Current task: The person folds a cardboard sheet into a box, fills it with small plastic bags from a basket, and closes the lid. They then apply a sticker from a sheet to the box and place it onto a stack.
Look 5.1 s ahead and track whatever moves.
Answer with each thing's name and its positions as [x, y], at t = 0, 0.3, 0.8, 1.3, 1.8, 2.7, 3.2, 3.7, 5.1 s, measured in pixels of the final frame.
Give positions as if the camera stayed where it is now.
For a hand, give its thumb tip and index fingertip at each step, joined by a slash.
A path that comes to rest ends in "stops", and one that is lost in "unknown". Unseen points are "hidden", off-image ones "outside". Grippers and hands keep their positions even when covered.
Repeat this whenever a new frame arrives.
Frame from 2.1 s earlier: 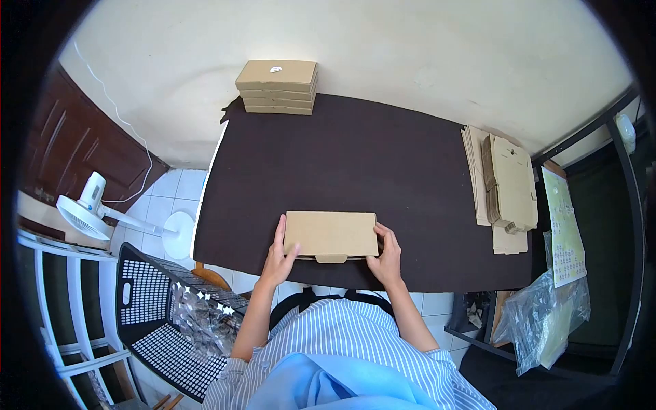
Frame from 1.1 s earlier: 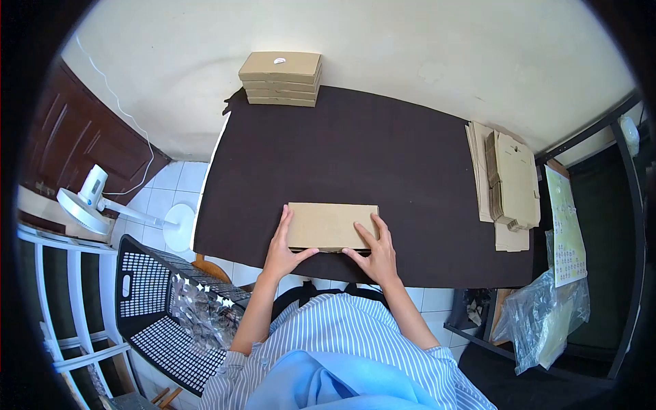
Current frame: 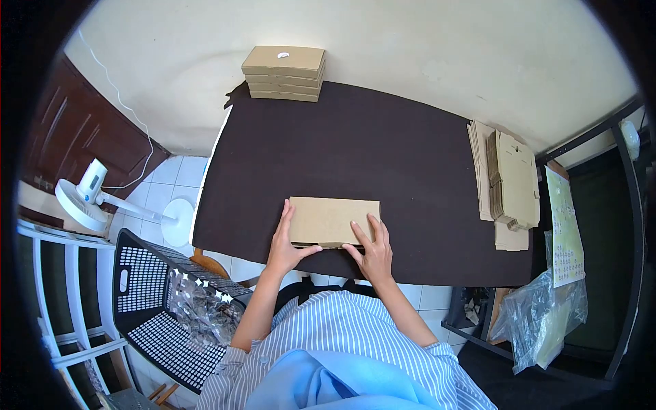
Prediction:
left hand: [319, 249]/[293, 204] [318, 248]/[288, 209] [320, 265]/[320, 248] [321, 266]/[320, 249] [320, 266]/[321, 247] [318, 251]/[314, 246] [319, 246]/[318, 248] [319, 246]/[318, 248] [320, 249]/[323, 244]
right hand: [344, 246]/[353, 223] [345, 246]/[353, 223] [345, 243]/[346, 225] [346, 246]/[346, 224] [346, 245]/[346, 225] [352, 259]/[353, 249] [348, 245]/[347, 247] stops

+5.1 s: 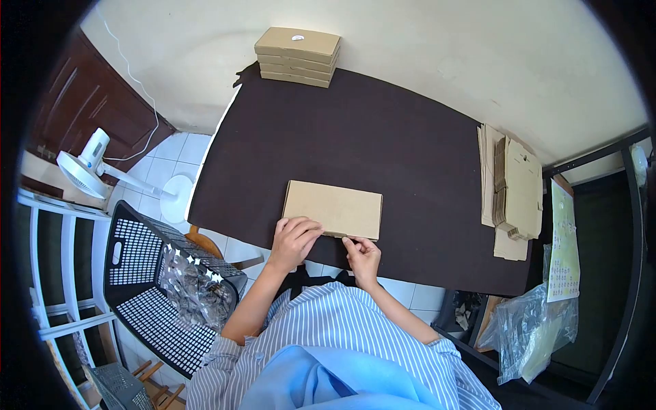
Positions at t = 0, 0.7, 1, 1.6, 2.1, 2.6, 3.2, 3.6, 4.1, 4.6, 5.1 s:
folded brown cardboard box: [332, 210] [333, 209] [334, 209] [344, 210] [354, 209] [347, 212] [337, 210] [336, 211] [332, 211] [343, 212] [348, 212]
round white sticker: hidden hidden hidden hidden hidden hidden hidden hidden [562, 242] [524, 225] [409, 183]
left hand: [316, 236]/[320, 231] [318, 236]/[322, 219] [313, 228]/[313, 198] [312, 224]/[299, 192] [335, 222]/[322, 181] [334, 204]/[314, 182] [325, 219]/[303, 207] [324, 220]/[304, 208] [320, 221]/[300, 208] [328, 226]/[313, 211] [352, 231]/[317, 213]
right hand: [345, 239]/[345, 239] [344, 241]/[344, 222] [348, 239]/[357, 211] [369, 229]/[394, 208] [365, 230]/[394, 204] [494, 245]/[498, 235] [563, 242]/[564, 238] [558, 245]/[558, 241] [560, 242]/[560, 241] [561, 225]/[560, 223] [422, 182]/[417, 179]

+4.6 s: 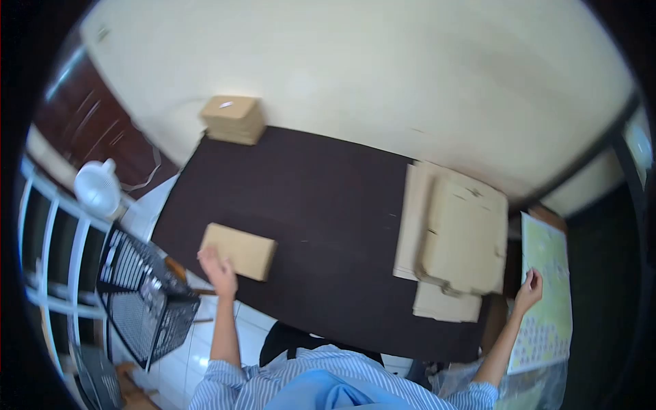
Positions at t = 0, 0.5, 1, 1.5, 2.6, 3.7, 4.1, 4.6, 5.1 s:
folded brown cardboard box: [239, 251] [227, 251] [219, 251] hidden [219, 248] stops
round white sticker: [450, 278] [249, 227] [218, 249] [216, 249] [219, 248] stops
left hand: [225, 261]/[211, 246] [236, 266]/[210, 248] [236, 266]/[215, 247] unknown
right hand: [530, 272]/[530, 269] [271, 226]/[266, 223] [229, 248]/[229, 238] [229, 248]/[229, 239] [230, 248]/[235, 244] [237, 248]/[249, 228] [236, 245]/[251, 228] [239, 254]/[251, 233] [244, 283]/[253, 240]

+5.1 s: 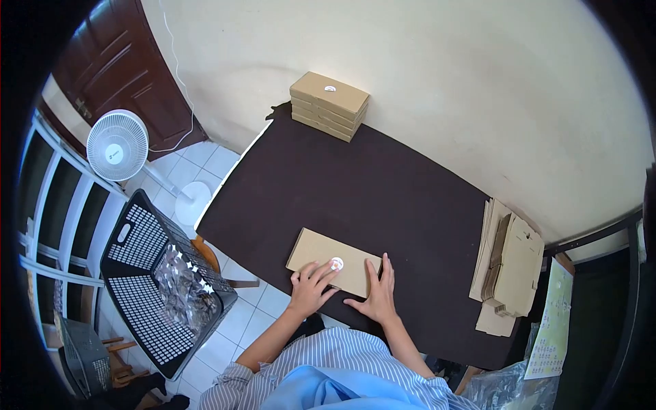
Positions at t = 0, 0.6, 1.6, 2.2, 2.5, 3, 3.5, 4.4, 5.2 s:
folded brown cardboard box: [334, 262] [357, 199] [384, 116] [330, 81] [331, 62] [333, 86] stops
round white sticker: [336, 263] [361, 200] [391, 116] [334, 76] [337, 56] [335, 82] stops
die-cut cardboard sheet: [519, 265] [519, 265] [519, 265] [519, 265] [519, 265] [519, 265] [519, 265] [522, 269] [389, 285]
left hand: [335, 292]/[337, 270] [334, 184]/[327, 154] [337, 112]/[330, 92] [329, 116]/[316, 95] [296, 145]/[275, 125] [260, 191]/[236, 173] [302, 226]/[282, 195] unknown
right hand: [347, 300]/[370, 257] [368, 240]/[378, 201] [387, 152]/[406, 120] [344, 98]/[350, 75] [347, 83]/[352, 62] [336, 106]/[340, 85] [441, 254]/[455, 241] [510, 288]/[509, 289] [415, 305]/[433, 292]

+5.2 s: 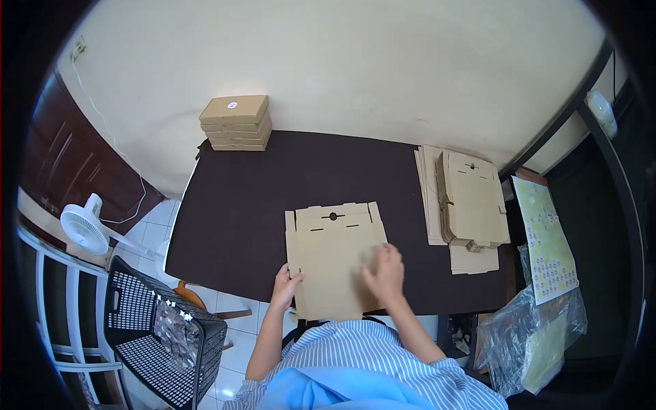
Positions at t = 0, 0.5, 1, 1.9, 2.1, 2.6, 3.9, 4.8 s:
die-cut cardboard sheet: [336, 260] [327, 233] [305, 202] [281, 220] stops
left hand: [303, 273]/[298, 261] [325, 305]/[331, 298] [260, 259]/[261, 254] [270, 251]/[248, 229] [281, 252]/[253, 228] [249, 245]/[232, 221] [265, 213]/[243, 199] [254, 251]/[260, 237]
right hand: [361, 268]/[376, 250] [325, 185]/[319, 182] [342, 207]/[355, 190] [309, 230]/[318, 216] [299, 234]/[314, 209] [322, 219]/[325, 201] [283, 180]/[273, 162] [310, 262]/[299, 242]

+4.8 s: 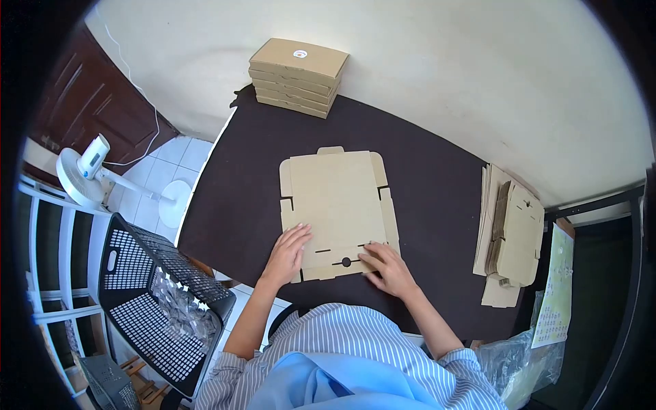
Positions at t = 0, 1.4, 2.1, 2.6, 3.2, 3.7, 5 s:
die-cut cardboard sheet: [337, 213] [334, 205] [336, 208] [342, 230] [341, 228] [339, 223] [337, 210]
left hand: [300, 248]/[310, 234] [313, 253]/[310, 245] [288, 200]/[280, 183] [294, 233]/[297, 227] [293, 214]/[300, 203] [284, 209]/[301, 201] [286, 269]/[295, 258]
right hand: [366, 276]/[360, 252] [371, 240]/[374, 215] [380, 181]/[380, 179] [390, 220]/[381, 208] [386, 202]/[380, 191] [386, 202]/[374, 191] [365, 271]/[364, 259]

